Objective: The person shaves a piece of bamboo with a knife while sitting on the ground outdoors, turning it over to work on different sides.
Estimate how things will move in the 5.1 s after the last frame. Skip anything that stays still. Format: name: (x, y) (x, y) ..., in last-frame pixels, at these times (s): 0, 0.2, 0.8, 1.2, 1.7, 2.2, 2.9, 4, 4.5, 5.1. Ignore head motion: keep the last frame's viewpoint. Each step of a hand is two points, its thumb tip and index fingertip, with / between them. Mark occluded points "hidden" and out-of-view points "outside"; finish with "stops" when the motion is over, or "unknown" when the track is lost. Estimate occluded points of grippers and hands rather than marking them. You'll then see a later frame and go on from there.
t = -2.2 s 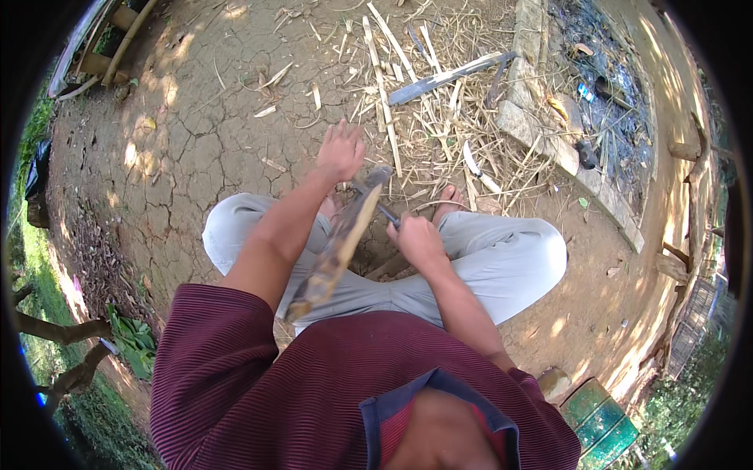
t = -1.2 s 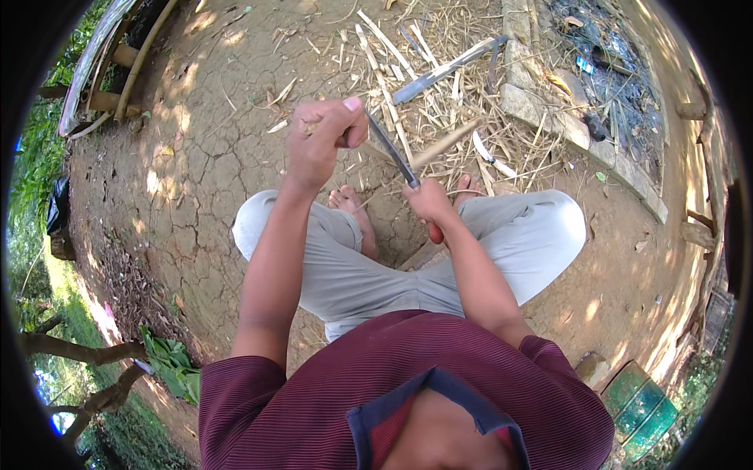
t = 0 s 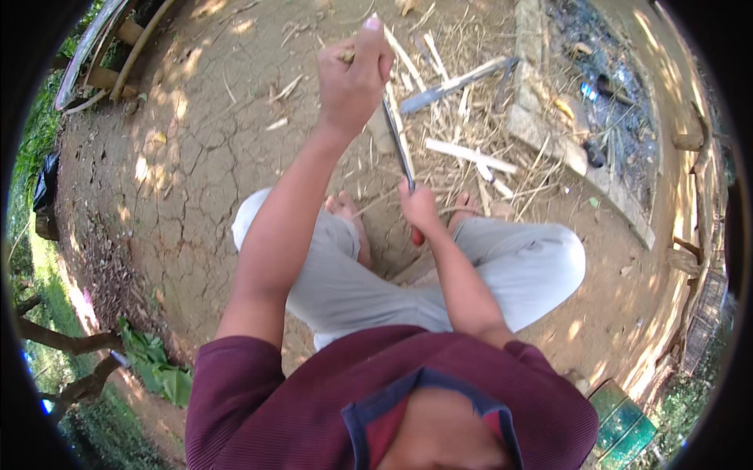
flat bamboo slat: (376, 123) (371, 116) (366, 119) (354, 112) (369, 111) (362, 112) (362, 93) (482, 80) (501, 72) (437, 129)
machete with red handle: (401, 156) (403, 141) (406, 145) (484, 96) (407, 103) (391, 168) (401, 174) (511, 72) (546, 62) (484, 101)
left hand: (379, 28)/(381, 75) (360, 13)/(370, 59) (376, 10)/(377, 58) (348, 13)/(357, 58) (355, 25)/(362, 73) (336, 32)/(340, 78) (335, 11)/(346, 54) (477, 268)/(505, 223) (471, 130)/(470, 134) (425, 111)/(418, 116)
right hand: (406, 173)/(407, 191) (409, 161)/(411, 180) (411, 160)/(408, 181) (411, 144)/(403, 156) (405, 140)/(411, 163) (391, 191)/(392, 208) (396, 194)/(401, 205) (474, 83)/(487, 86) (498, 79)/(514, 86) (446, 111)/(453, 114)

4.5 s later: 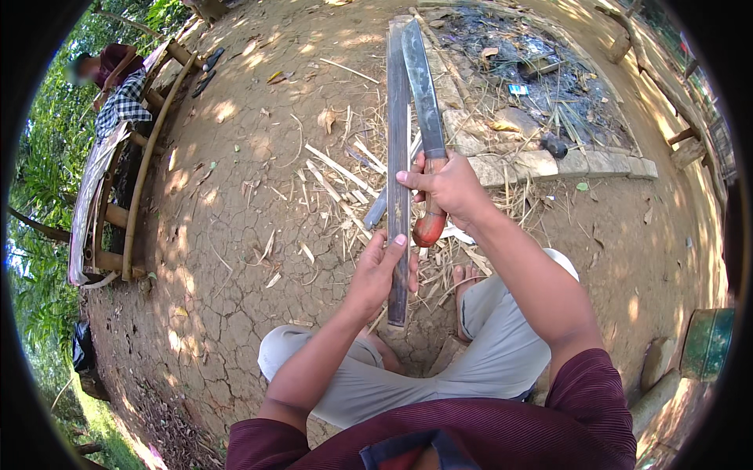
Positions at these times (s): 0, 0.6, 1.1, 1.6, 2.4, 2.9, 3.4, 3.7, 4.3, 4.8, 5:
flat bamboo slat: (399, 164) (382, 244) (355, 269) (303, 265) (338, 256) (302, 257) (276, 240) (317, 214) (319, 226) (323, 217) (328, 183)
machete with red handle: (429, 123) (408, 195) (377, 228) (339, 256) (388, 258) (365, 258) (362, 253) (400, 137) (378, 207) (393, 178) (408, 170)
left hand: (401, 236)/(406, 236) (352, 246)/(358, 245) (328, 286)/(344, 279) (249, 237)/(284, 260) (279, 241)/(309, 268) (224, 237)/(261, 254) (165, 242)/(198, 235) (192, 259)/(202, 250) (194, 249)/(203, 246) (217, 224)/(234, 228) (308, 199)/(322, 202)
right hand: (398, 175)/(418, 168) (380, 224)/(389, 222) (366, 239)/(371, 254) (365, 295)/(377, 303) (395, 278)/(405, 283) (374, 286)/(384, 296) (384, 283)/(407, 292) (434, 218)/(458, 200) (434, 213)/(432, 210) (418, 236)/(427, 223) (416, 231)/(425, 220)

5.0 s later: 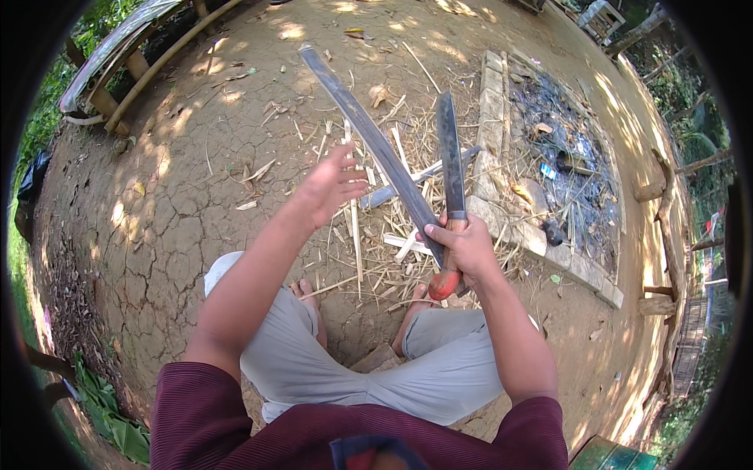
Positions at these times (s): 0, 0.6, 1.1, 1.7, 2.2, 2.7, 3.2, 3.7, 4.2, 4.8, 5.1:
flat bamboo slat: (376, 143) (345, 129) (359, 109) (312, 179) (323, 188) (373, 211) (418, 212) (408, 185) (387, 186) (392, 193) (393, 193)
machete with red handle: (452, 176) (449, 170) (447, 164) (437, 191) (417, 204) (419, 215) (459, 218) (447, 201) (388, 183) (394, 172) (394, 160)
left hand: (350, 146)/(351, 158) (344, 132)/(364, 140) (350, 135)/(372, 149) (277, 124)/(295, 125) (287, 128)/(304, 131) (361, 148)/(362, 157) (435, 256)/(433, 227) (394, 193)/(391, 177) (365, 171)/(353, 160) (379, 183)/(368, 177) (380, 183)/(372, 176)
right hand: (428, 230)/(440, 225) (426, 215)/(424, 216) (427, 220)/(428, 225) (418, 233)/(424, 240) (397, 255)/(406, 258) (400, 277)/(414, 261) (432, 229)/(433, 232) (435, 220)/(428, 245) (398, 259)/(407, 272) (409, 262)/(409, 271) (413, 263)/(414, 267)

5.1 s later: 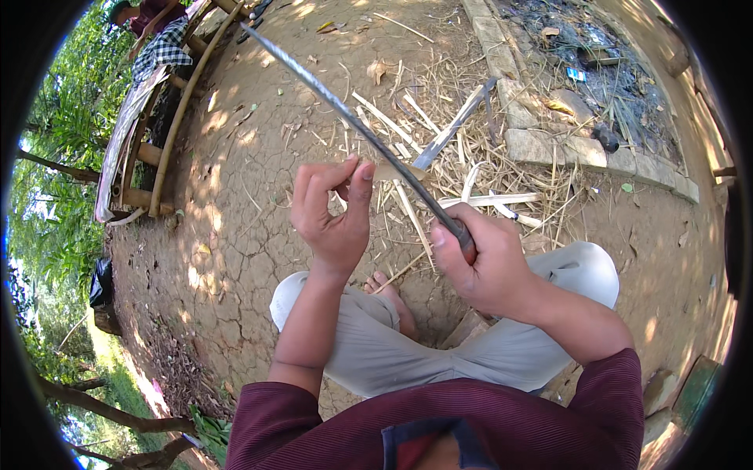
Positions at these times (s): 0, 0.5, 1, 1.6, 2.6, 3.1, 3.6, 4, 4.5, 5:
flat bamboo slat: (386, 170) (378, 168) (398, 163) (390, 190) (372, 163) (375, 164) (379, 162) (382, 166) (396, 159) (386, 166)
machete with red handle: (371, 139) (386, 154) (394, 133) (396, 147) (388, 148) (401, 133) (404, 149) (391, 152) (408, 151) (430, 108)
left hand: (369, 166)/(357, 164) (380, 172)/(368, 170) (386, 176)/(371, 150) (394, 178)/(371, 179) (373, 171)/(353, 181) (376, 171)/(356, 178) (382, 174)/(362, 178) (385, 178)/(363, 181) (397, 176)/(374, 176) (389, 174)/(365, 179)
right hand: (430, 233)/(440, 235) (435, 226)/(447, 235) (450, 202)/(454, 192) (447, 214)/(446, 207) (439, 210)/(445, 212) (443, 206)/(439, 211) (444, 207)/(447, 223) (446, 207)/(459, 214) (456, 207)/(467, 212) (452, 204)/(464, 216)

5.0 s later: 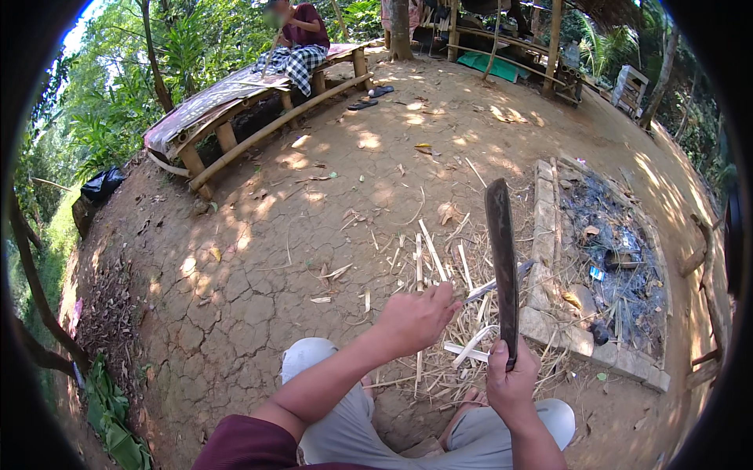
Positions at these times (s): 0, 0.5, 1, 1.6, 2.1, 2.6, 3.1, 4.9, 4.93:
machete with red handle: (506, 276) (467, 295) (464, 301) (462, 301) (459, 297) (462, 300) (461, 300) (457, 294) (456, 292)
left hand: (459, 307)/(438, 302) (452, 304)/(435, 296) (447, 301)/(429, 296) (443, 300)/(425, 297) (447, 302)/(427, 298) (454, 313)/(437, 303) (451, 313)/(441, 300) (446, 317)/(444, 306) (446, 317)/(443, 305)
right hand: (490, 344)/(491, 356) (481, 346)/(481, 361) (469, 346)/(472, 359) (469, 345)/(469, 357) (470, 347)/(472, 362) (472, 348)/(477, 361) (474, 347)/(480, 360) (475, 344)/(478, 350) (474, 343)/(477, 350)

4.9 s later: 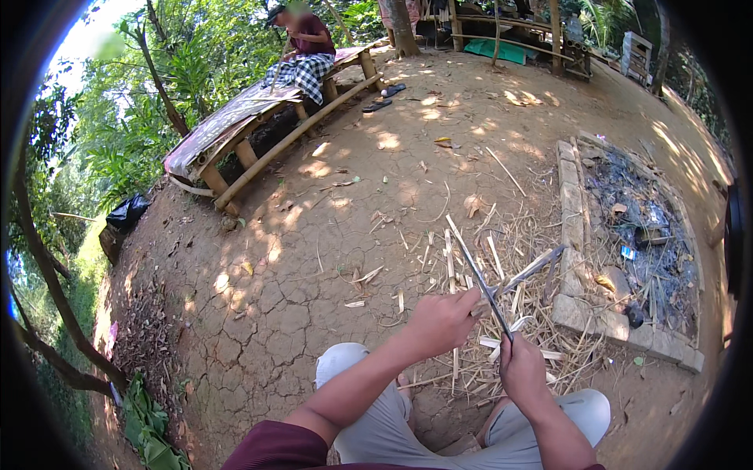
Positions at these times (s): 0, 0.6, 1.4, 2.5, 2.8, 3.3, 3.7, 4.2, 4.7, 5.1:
flat bamboo slat: (480, 307) (476, 309) (475, 307) (480, 308) (478, 307) (479, 309) (504, 305) (520, 300) (470, 280) (476, 288)
machete with red handle: (485, 288) (485, 301) (482, 278) (488, 308) (492, 303) (490, 310) (510, 324) (535, 320) (486, 299) (477, 314)
left hand: (475, 315)/(472, 303) (474, 307)/(467, 298) (472, 311)/(466, 307) (471, 306)/(464, 304) (466, 304)/(457, 303) (469, 306)/(461, 303) (503, 314)/(500, 307) (519, 306)/(513, 292) (476, 273)/(466, 275) (469, 286)/(461, 289)
right hand: (506, 338)/(510, 345) (501, 339)/(504, 348) (500, 339)/(501, 346) (493, 342)/(497, 347) (494, 335)/(491, 349) (494, 339)/(494, 350) (510, 343)/(513, 351) (529, 322)/(538, 329) (494, 324)/(499, 332) (492, 329)/(496, 332)

